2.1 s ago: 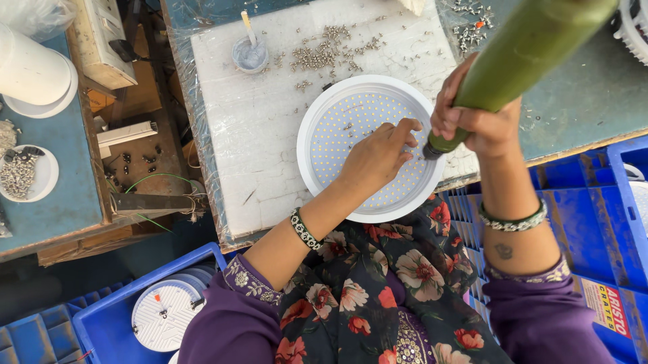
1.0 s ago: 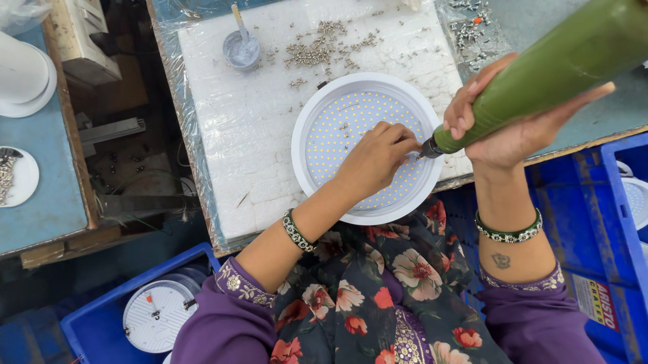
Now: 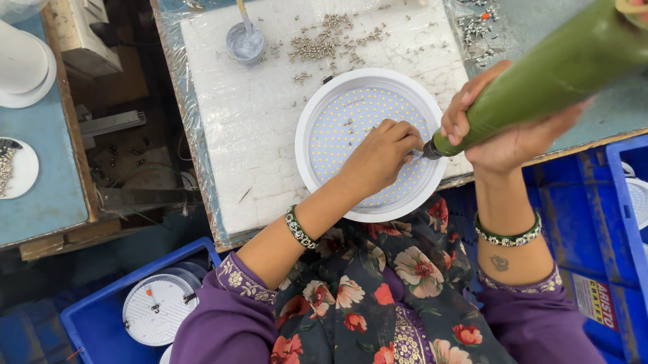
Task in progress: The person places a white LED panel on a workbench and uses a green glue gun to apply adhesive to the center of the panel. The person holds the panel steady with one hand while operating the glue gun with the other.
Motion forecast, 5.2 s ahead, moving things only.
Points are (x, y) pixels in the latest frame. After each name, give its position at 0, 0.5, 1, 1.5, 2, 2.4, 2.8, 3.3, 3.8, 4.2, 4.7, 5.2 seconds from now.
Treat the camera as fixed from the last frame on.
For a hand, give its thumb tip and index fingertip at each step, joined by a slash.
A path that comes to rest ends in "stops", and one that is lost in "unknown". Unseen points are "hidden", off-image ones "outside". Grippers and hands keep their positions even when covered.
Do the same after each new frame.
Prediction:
green electric screwdriver: (532, 81) (534, 90) (532, 81) (513, 81) (519, 44) (530, 27) (514, 19) (518, 11) outside outside outside (500, 6)
left hand: (409, 161)/(420, 150) (409, 162)/(421, 149) (409, 165)/(420, 150) (409, 167)/(421, 147) (351, 127)/(350, 118) (351, 126)/(356, 123) (365, 118)/(363, 110) (376, 123)/(367, 95) (375, 102)/(367, 74) (381, 104)/(371, 75) (382, 94)/(378, 58) (377, 99)/(383, 66)
right hand: (598, 110)/(473, 114) (591, 131)/(475, 120) (583, 112)/(466, 116) (569, 104)/(455, 122) (606, 69)/(458, 91) (587, 57)/(453, 86) (576, 47)/(440, 69) (592, 46)/(452, 62) (611, 4)/(464, 31) (621, 17)/(462, 33) (552, 38)/(446, 25) (535, 52)/(443, 25)

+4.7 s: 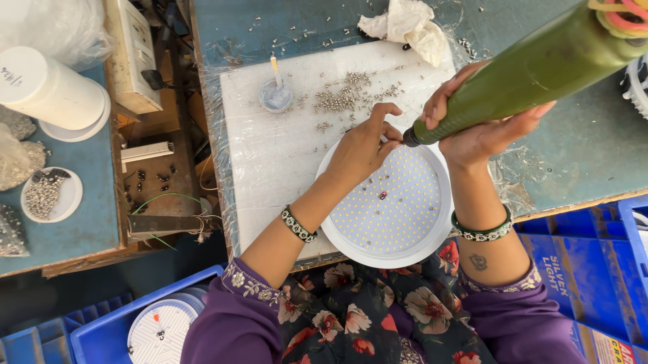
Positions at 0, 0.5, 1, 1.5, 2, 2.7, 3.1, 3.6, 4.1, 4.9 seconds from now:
green electric screwdriver: (516, 77) (507, 83) (496, 76) (476, 76) (514, 91) (512, 120) (496, 128) (489, 137) (405, 118) (386, 106)
left hand: (398, 145)/(395, 114) (393, 149)/(399, 120) (394, 144)/(394, 120) (393, 143)/(393, 119) (363, 178)/(364, 173) (375, 200)/(373, 184) (378, 201)/(369, 177) (369, 196)/(361, 175) (333, 176)/(330, 155) (327, 171)/(315, 153)
right hand: (556, 118)/(458, 95) (541, 126)/(456, 94) (530, 118)/(441, 99) (515, 106)/(427, 101) (581, 127)/(452, 129) (606, 154)/(448, 154) (590, 163)/(442, 162) (589, 169)/(442, 156) (442, 151)/(361, 137) (420, 138)/(349, 135)

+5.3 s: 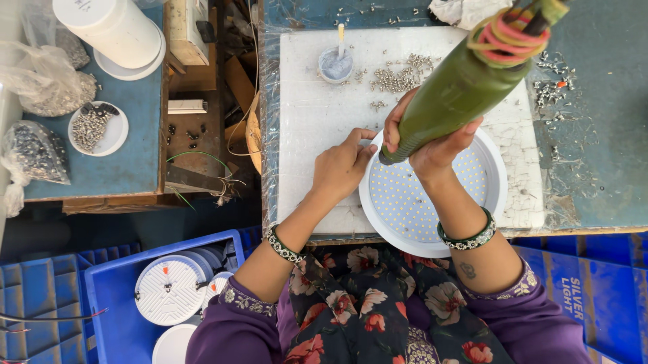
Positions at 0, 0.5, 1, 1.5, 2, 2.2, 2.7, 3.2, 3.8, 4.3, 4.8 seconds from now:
green electric screwdriver: (456, 93) (458, 108) (597, 117) (590, 141) (571, 125) (569, 122) (553, 134) (554, 154) (571, 187) (560, 199) (557, 182)
left hand: (372, 147)/(371, 137) (369, 141)/(372, 136) (409, 176)/(410, 166) (399, 163)/(403, 157) (387, 133)/(382, 127) (360, 122)/(351, 118) (397, 131)/(383, 132) (400, 131)/(388, 129) stops
right hand: (483, 134)/(403, 121) (483, 149)/(405, 124) outside/(527, 148) (531, 172)/(512, 152) (519, 144)/(503, 122) (517, 146)/(500, 124) (468, 131)/(489, 128) (465, 139)/(491, 134) (507, 173)/(526, 173) (490, 177)/(515, 174) (500, 171)/(521, 170)

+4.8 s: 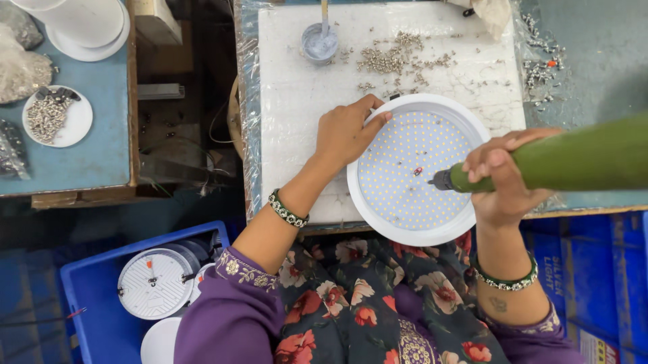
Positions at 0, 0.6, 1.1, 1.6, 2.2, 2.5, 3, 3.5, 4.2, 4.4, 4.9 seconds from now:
green electric screwdriver: (547, 164) (534, 185) (528, 187) (525, 168) (523, 162) (523, 194) (516, 200) (609, 195) (605, 187) (601, 176) (594, 180)
right hand: (490, 153)/(511, 152) (484, 171)/(501, 167) (482, 174)/(500, 169) (487, 157)/(501, 154) (470, 152)/(487, 151) (449, 169)/(473, 169) (444, 169)/(470, 170) (561, 173)/(581, 176) (557, 186)/(560, 172) (566, 189)/(553, 166) outside/(556, 179)

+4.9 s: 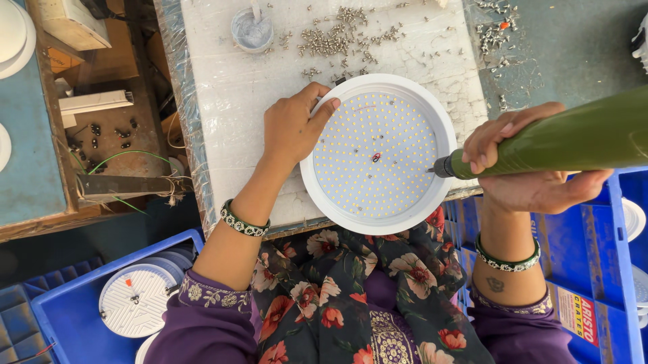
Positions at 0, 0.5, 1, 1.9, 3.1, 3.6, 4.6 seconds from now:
green electric screwdriver: (547, 144) (545, 143) (537, 162) (531, 181) (543, 70) (528, 47) (512, 73)
left hand: (338, 101)/(331, 99) (336, 102)/(330, 101) (337, 102)/(331, 101) (338, 104)/(335, 105) (357, 84)/(346, 83) (356, 92)/(348, 93) (355, 102)/(348, 99)
right hand: (618, 175)/(512, 146) (634, 179)/(506, 149) (603, 212)/(490, 158) (599, 230)/(508, 161) (528, 98)/(504, 70) (509, 49)/(500, 45) (449, 72)/(467, 65)

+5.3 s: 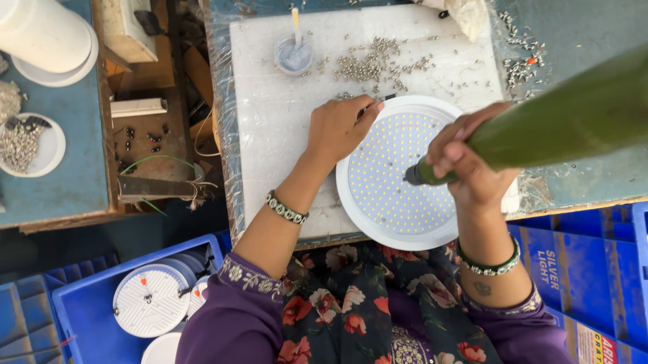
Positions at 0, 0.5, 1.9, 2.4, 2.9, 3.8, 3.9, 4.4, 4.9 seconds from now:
green electric screwdriver: (526, 135) (514, 212) (507, 187) (500, 135) (494, 135) (529, 144) (530, 149) (533, 178) (541, 174)
left hand: (381, 105)/(370, 115) (390, 105)/(380, 109) (393, 102)/(383, 106) (387, 110)/(379, 114) stops
right hand: (451, 145)/(470, 137) (437, 215)/(449, 203) (451, 169)/(468, 173) (445, 124)/(462, 126) (428, 126)/(448, 126) (488, 124)/(508, 126) (490, 129)/(511, 127) (474, 172)/(491, 166) (493, 159)/(513, 157)

